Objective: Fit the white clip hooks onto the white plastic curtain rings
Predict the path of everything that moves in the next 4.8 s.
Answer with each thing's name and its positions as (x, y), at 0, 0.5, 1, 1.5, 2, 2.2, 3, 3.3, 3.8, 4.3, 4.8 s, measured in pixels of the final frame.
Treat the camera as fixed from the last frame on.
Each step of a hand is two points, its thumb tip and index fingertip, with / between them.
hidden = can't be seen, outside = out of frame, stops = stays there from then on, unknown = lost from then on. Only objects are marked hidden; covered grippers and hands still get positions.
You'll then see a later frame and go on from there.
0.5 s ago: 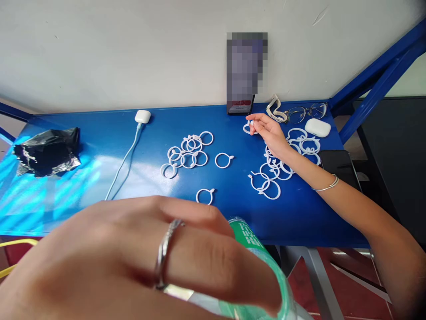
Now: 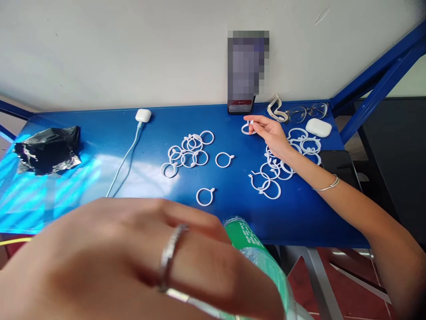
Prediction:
right hand: (251, 123)/(245, 119) (251, 122)/(245, 120) (252, 123)/(247, 119) (249, 127)/(249, 125) stops

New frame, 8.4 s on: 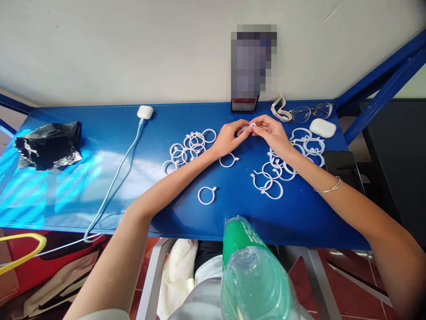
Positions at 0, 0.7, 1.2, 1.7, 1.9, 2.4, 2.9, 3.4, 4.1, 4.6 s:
left hand: (255, 126)/(253, 129) (255, 127)/(253, 129) (255, 127)/(253, 128) (255, 128)/(253, 130) (256, 128)/(253, 130) (254, 126)/(253, 129) (250, 120)/(249, 134) (247, 118)/(248, 131) (258, 132)/(251, 131) (258, 131)/(251, 131)

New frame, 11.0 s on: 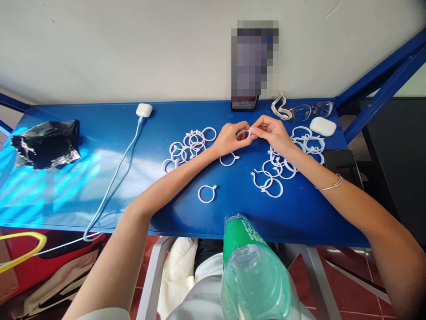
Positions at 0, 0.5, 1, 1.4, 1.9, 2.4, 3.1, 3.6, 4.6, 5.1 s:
white plastic curtain ring with open clasp: (263, 180) (263, 180) (263, 180) (263, 180) (263, 180) (263, 179) (257, 150) (258, 137) (253, 131) (251, 133)
white plastic curtain ring with clip: (227, 158) (227, 158) (227, 158) (227, 158) (227, 158) (227, 158) (227, 161) (213, 162) stops
left hand: (258, 136)/(248, 137) (258, 136)/(247, 138) (258, 137)/(248, 138) (256, 135)/(248, 137) (254, 137)/(249, 138) (252, 143)/(248, 144) (242, 164)/(238, 152) (245, 147)/(242, 139) (261, 144)/(249, 133) (258, 143)/(248, 134)
right hand: (249, 129)/(254, 131) (249, 130)/(255, 131) (249, 130)/(255, 132) (250, 128)/(252, 126) (252, 157)/(258, 159) (257, 179)/(253, 170) (252, 147)/(256, 146) (253, 132)/(260, 133) (254, 123)/(251, 131) (252, 127)/(250, 124)

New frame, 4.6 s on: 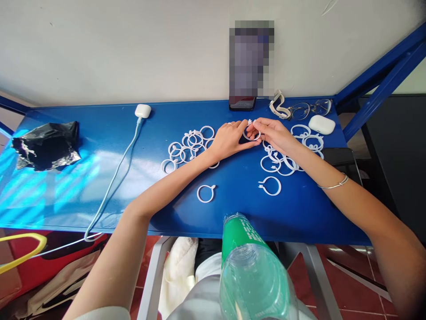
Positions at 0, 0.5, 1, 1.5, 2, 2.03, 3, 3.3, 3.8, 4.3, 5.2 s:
right hand: (252, 122)/(249, 131) (250, 126)/(248, 123) (251, 126)/(251, 122) (251, 126)/(250, 125) (251, 127)/(251, 125) (252, 127)/(250, 125) (250, 130)/(249, 128) stops

